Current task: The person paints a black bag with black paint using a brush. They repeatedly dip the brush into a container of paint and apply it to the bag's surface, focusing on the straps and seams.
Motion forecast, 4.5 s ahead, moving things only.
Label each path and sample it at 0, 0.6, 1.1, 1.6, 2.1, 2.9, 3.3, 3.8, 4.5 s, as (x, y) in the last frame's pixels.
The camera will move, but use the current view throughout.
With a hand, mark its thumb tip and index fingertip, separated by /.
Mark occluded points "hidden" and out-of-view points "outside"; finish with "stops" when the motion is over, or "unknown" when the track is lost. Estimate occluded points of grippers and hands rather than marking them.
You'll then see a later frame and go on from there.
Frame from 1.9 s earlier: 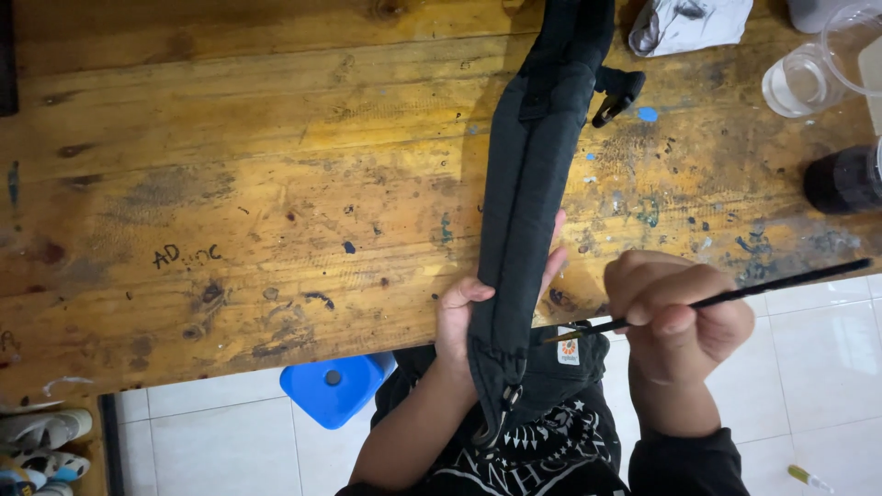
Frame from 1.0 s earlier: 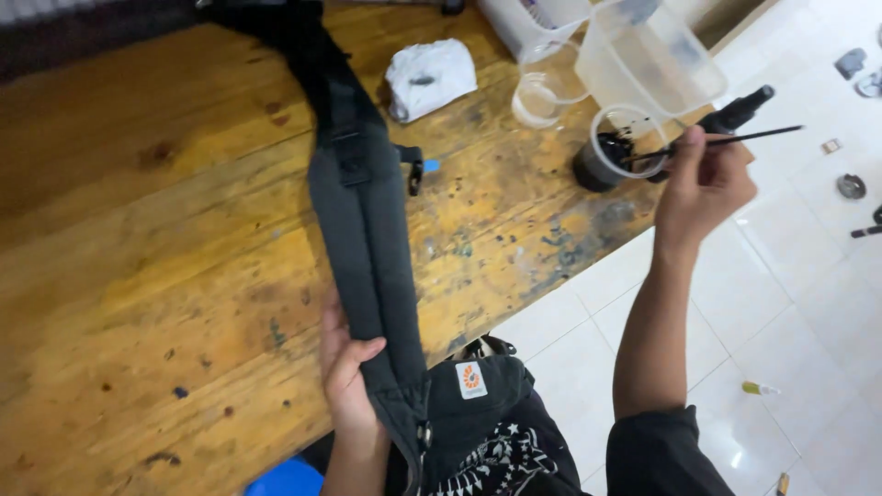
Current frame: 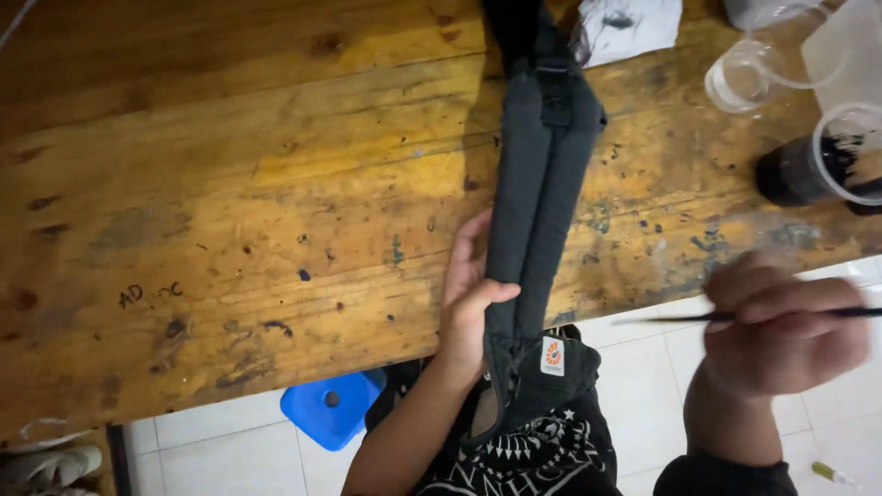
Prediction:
thin black paintbrush: (786, 316) (667, 337) (658, 347) (657, 352) (651, 358) (642, 370) (634, 382) (621, 392) (619, 401)
right hand: (825, 320)/(780, 314) (620, 346)/(620, 337) (616, 352)/(631, 346) (625, 356)/(640, 353) (619, 364)/(630, 351) (600, 367)/(606, 354) (585, 373)/(583, 357) (568, 378)/(567, 358) (562, 384)/(561, 367)

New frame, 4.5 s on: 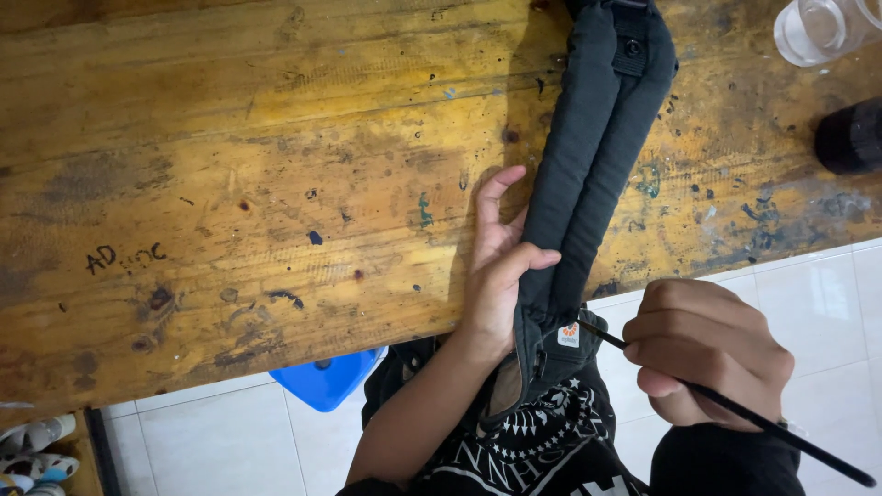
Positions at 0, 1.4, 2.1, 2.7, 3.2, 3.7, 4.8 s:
black bag with padded strap: (576, 197) (578, 198) (576, 197) (577, 199) (572, 199) (560, 215) (573, 209)
thin black paintbrush: (717, 397) (721, 398) (739, 387) (752, 380) (754, 384) outside outside
left hand: (554, 255)/(521, 172) (554, 256)/(522, 174) (554, 255)/(521, 173) (553, 257)/(522, 172) (551, 257)/(516, 172) (546, 268)/(513, 178) (542, 232)/(548, 180)
right hand: (648, 377)/(633, 353) (657, 380)/(639, 352) (668, 368)/(652, 342) (682, 359)/(669, 340) (692, 365)/(665, 342) outside outside

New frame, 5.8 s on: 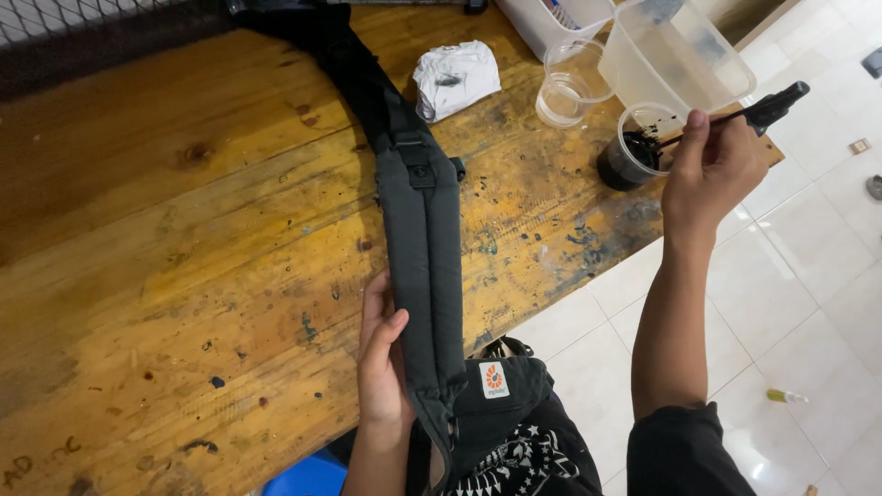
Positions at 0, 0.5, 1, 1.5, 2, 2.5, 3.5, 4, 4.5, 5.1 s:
black bag with padded strap: (427, 292) (426, 293) (432, 280) (437, 279) stops
thin black paintbrush: (722, 120) (719, 119) (658, 210) (559, 357) (552, 373) (552, 392) (553, 411) (550, 416) (545, 413) (542, 420)
right hand: (705, 108)/(703, 155) (701, 109)/(697, 151) (693, 242)/(663, 268) (515, 378)/(510, 361) (502, 386)/(499, 375) (506, 403)/(501, 386) (514, 418)/(508, 399) (516, 420)/(510, 401) (505, 417)/(501, 397) (509, 422)/(503, 405)

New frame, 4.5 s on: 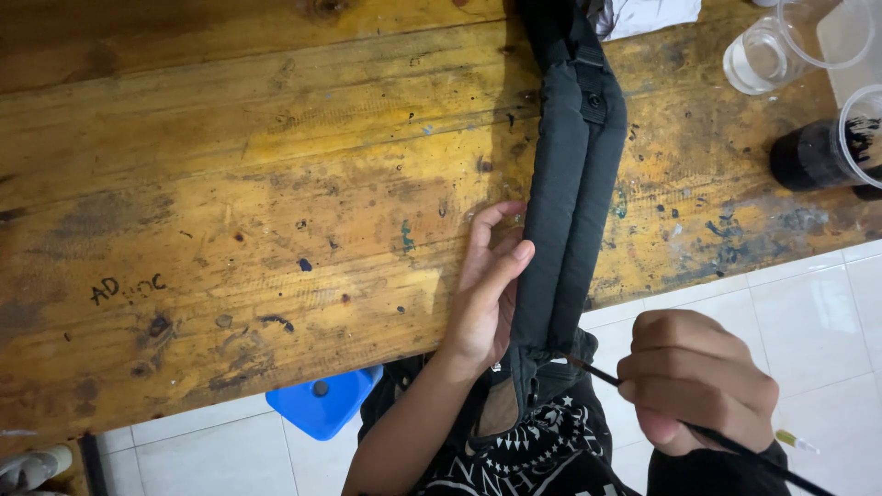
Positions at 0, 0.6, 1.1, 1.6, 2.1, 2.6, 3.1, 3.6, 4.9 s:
black bag with padded strap: (564, 230) (565, 230) (565, 231) (566, 232) (583, 241) (577, 241) (586, 238) stops
thin black paintbrush: (696, 427) (691, 433) (703, 420) (730, 428) (768, 401) (671, 369) (730, 433) (720, 430) (745, 432)
left hand: (526, 248)/(522, 209) (527, 247)/(523, 209) (527, 248)/(523, 209) (541, 262)/(525, 211) (573, 336)/(539, 225) (565, 329)/(538, 223) (565, 323)/(531, 213) stops
right hand: (648, 416)/(628, 387) (652, 423)/(629, 396) (645, 386)/(639, 382) (683, 397)/(680, 391) (842, 460)/(776, 402) (643, 369)/(622, 326) (754, 440)/(723, 438) (713, 442)/(652, 404) (773, 477)/(698, 424)

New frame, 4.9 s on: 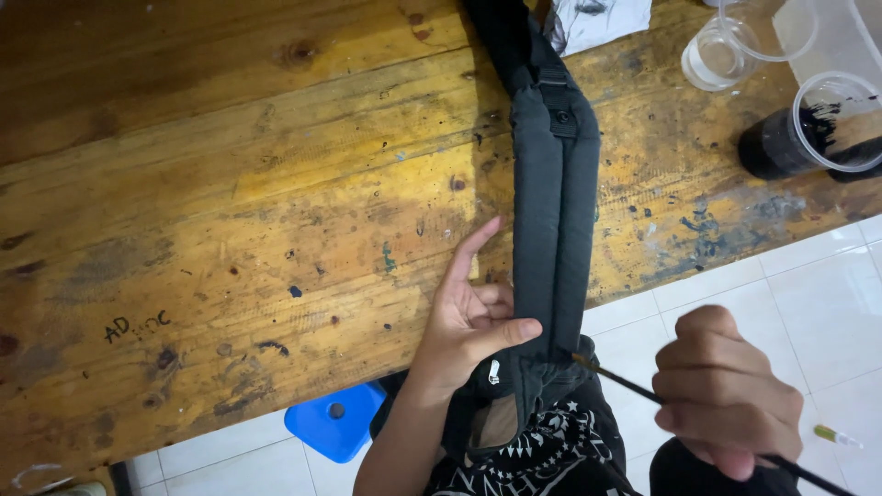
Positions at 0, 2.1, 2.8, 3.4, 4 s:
black bag with padded strap: (553, 249) (543, 256) (527, 254) (525, 255) (548, 244)
thin black paintbrush: (703, 422) outside outside outside (764, 375)
left hand: (536, 326)/(496, 222) (526, 324)/(499, 235) (498, 305)/(496, 249) (501, 306)/(509, 269) (519, 306)/(525, 271)
right hand: (724, 463)/(664, 417) outside outside/(881, 132) (881, 109)/(873, 143) (750, 385)/(718, 366)

